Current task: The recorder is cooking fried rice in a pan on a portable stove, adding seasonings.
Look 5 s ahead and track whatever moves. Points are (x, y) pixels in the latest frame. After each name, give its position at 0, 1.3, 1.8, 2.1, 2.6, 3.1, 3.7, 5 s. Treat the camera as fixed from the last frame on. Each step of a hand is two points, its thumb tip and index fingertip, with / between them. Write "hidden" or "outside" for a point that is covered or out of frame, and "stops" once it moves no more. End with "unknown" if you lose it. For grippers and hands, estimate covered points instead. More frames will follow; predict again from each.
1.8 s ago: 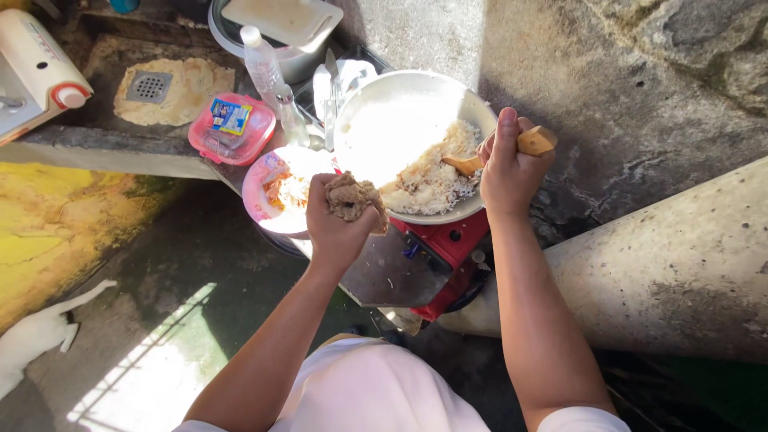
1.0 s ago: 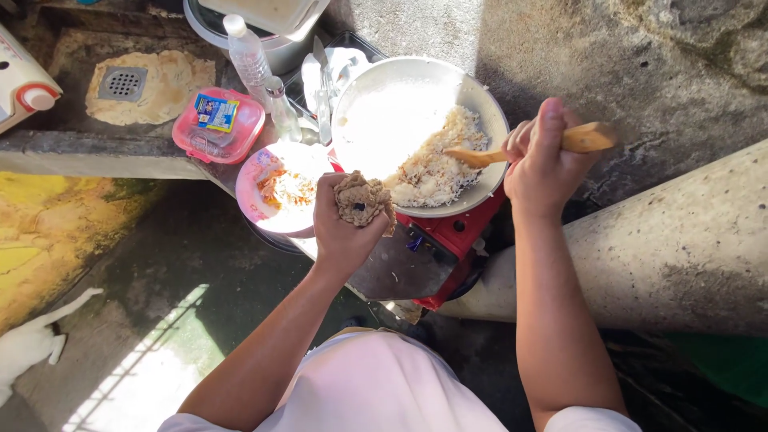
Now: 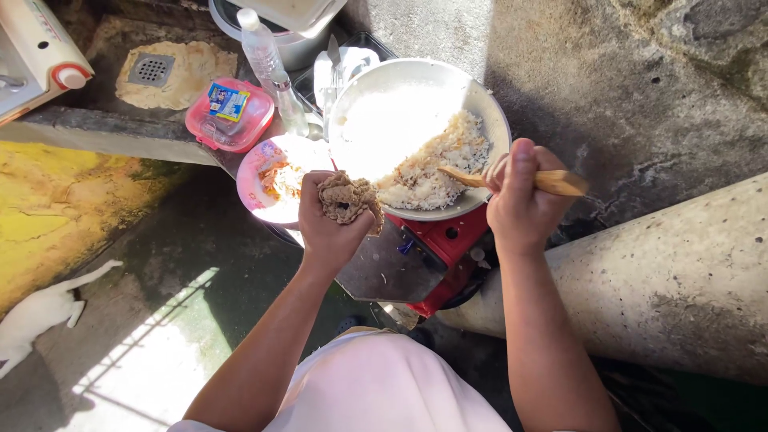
wooden spatula: (504, 180) (508, 178) (550, 135) (555, 106) (492, 124) (432, 196) (426, 146) (487, 204)
frying pan of rice: (419, 138) (418, 135) (419, 140) (419, 142) (410, 145) (416, 143) (407, 151) (400, 143)
right hand: (534, 148)/(522, 181) (542, 148)/(529, 187) (613, 89)/(585, 124) (624, 58)/(596, 98) (539, 74)/(526, 118) (429, 181)/(446, 214) (444, 112)/(432, 132) (541, 226)/(530, 207)

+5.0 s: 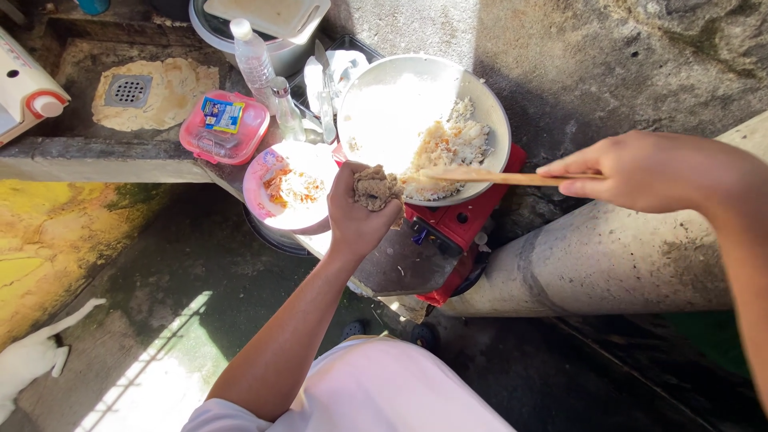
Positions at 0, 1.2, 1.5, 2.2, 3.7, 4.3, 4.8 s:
wooden spatula: (504, 178) (487, 155) (479, 197) (469, 148) (577, 156) (471, 141) (467, 179)
frying pan of rice: (424, 130) (410, 122) (407, 120) (412, 123) (421, 133) stops
crumpled brown cloth: (377, 188) (373, 186) (370, 183) (364, 180) (316, 99) stops
left hand: (395, 198)/(373, 177) (391, 192)/(369, 176) (389, 191)/(367, 175) (383, 191)/(365, 169) (328, 107)/(313, 86) stops
right hand: (557, 189)/(541, 176) (532, 169)/(521, 163) (501, 201)/(486, 195) (478, 144)/(476, 144) (596, 155)/(588, 148) (485, 146)/(477, 138) (490, 191)/(491, 193)

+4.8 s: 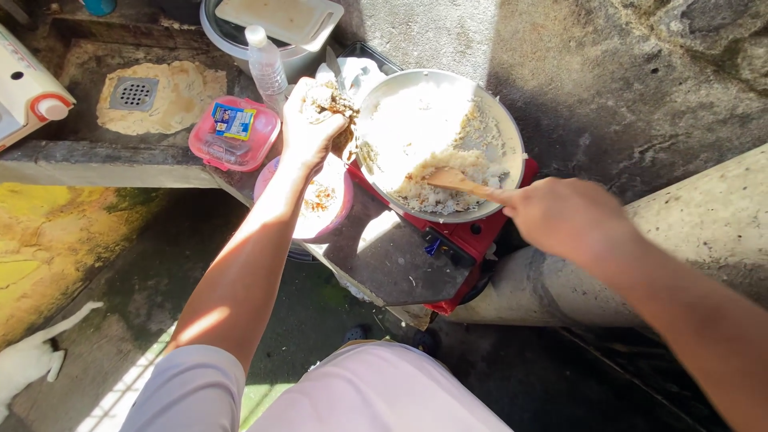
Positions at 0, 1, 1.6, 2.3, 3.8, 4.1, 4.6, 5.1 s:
wooden spatula: (486, 192) (465, 167) (569, 160) (475, 92) (477, 155) (497, 148) (483, 205) (488, 173)
crumpled brown cloth: (330, 106) (327, 104) (327, 105) (333, 102) (328, 115) (336, 118) (337, 126) (334, 126)
left hand: (345, 117)/(331, 97) (341, 117)/(331, 95) (341, 118)/(332, 89) (346, 117)/(338, 96) (345, 124)/(330, 104) (350, 128)/(335, 111) (348, 135)/(336, 113) (347, 137)/(336, 113)
right hand: (510, 205)/(510, 206) (476, 176)/(493, 181) (591, 160)/(581, 149) (504, 87)/(497, 77) (488, 161)/(484, 151) (539, 164)/(507, 141) (509, 222)/(501, 209) (513, 183)/(505, 181)

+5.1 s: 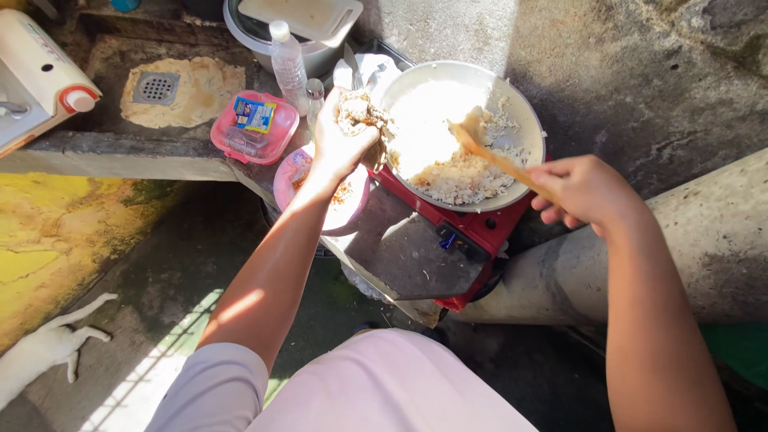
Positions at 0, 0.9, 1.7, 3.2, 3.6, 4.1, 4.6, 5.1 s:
wooden spatula: (510, 168) (516, 215) (516, 215) (550, 149) (533, 138) (509, 146) (569, 124) (513, 124)
frying pan of rice: (461, 136) (472, 139) (472, 145) (457, 136) (453, 133) (444, 131) (451, 127) (455, 130)
crumpled brown cloth: (362, 118) (361, 117) (362, 125) (364, 129) (364, 131) (366, 142) stops
left hand: (374, 129)/(365, 105) (380, 133)/(359, 107) (379, 133)/(358, 107) (373, 145)/(367, 105) (376, 151)/(364, 116) (379, 158)/(370, 126) (384, 155)/(373, 132) (384, 153)/(376, 130)
right hand: (536, 176)/(528, 175) (646, 323)/(607, 303) (556, 366)/(549, 358) (568, 161)/(553, 135) (551, 145)/(536, 131) (537, 158)/(521, 132) (606, 127)/(593, 118) (538, 127)/(531, 113)

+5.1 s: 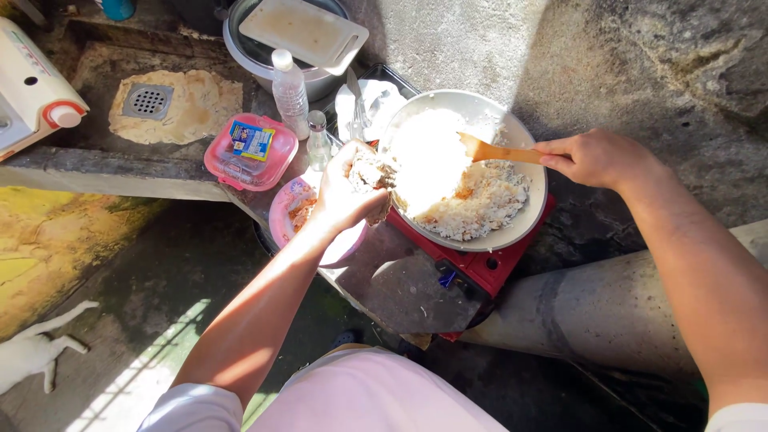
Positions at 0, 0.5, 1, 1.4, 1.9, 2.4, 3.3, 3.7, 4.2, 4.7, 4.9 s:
wooden spatula: (516, 155) (512, 190) (472, 202) (527, 210) (457, 204) (520, 238) (462, 224) (463, 216) (459, 225) (459, 193) (459, 217)
crumpled brown cloth: (372, 174) (370, 176) (370, 178) (373, 178) (373, 181) (373, 183) (371, 186) (369, 188) (372, 190) stops
left hand: (386, 189)/(378, 165) (385, 191)/(374, 166) (381, 194)/(374, 170) (385, 194)/(376, 172) (384, 196)/(375, 171) (383, 198)/(373, 173) (382, 200)/(372, 175) (382, 203)/(371, 176) (383, 204)/(371, 179) (387, 204)/(376, 178) (389, 207)/(376, 179)
right hand: (543, 162)/(536, 146) (581, 200)/(536, 179) (492, 234)/(484, 201) (566, 236)/(554, 216) (472, 231)/(475, 236) (555, 262)/(541, 240) (493, 258)/(495, 250) (499, 244)/(498, 234) (490, 260)/(492, 251) (503, 227)/(499, 220) (495, 236)/(494, 230)

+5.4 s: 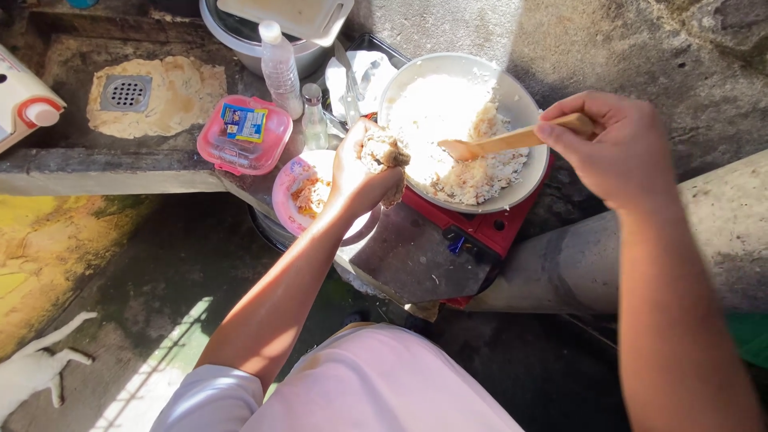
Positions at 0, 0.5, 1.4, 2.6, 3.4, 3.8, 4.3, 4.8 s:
wooden spatula: (518, 138) (542, 195) (501, 173) (537, 203) (517, 163) (507, 195) (436, 147) (511, 163)
crumpled brown cloth: (384, 154) (385, 149) (388, 156) (407, 175) (408, 175) (405, 174) (409, 173) (413, 176)
left hand: (399, 169)/(384, 144) (400, 163)/(385, 139) (407, 170)/(390, 144) (423, 190)/(410, 164) (423, 187)/(406, 168) (422, 189)/(404, 167) (427, 187)/(408, 168) (429, 189)/(413, 171)
right hand: (537, 139)/(535, 128) (710, 196)/(599, 226) (528, 169)/(513, 199) (577, 210)/(569, 196) (543, 171)/(537, 163) (558, 203)/(540, 193) (453, 173)/(445, 172) (537, 181)/(522, 173)

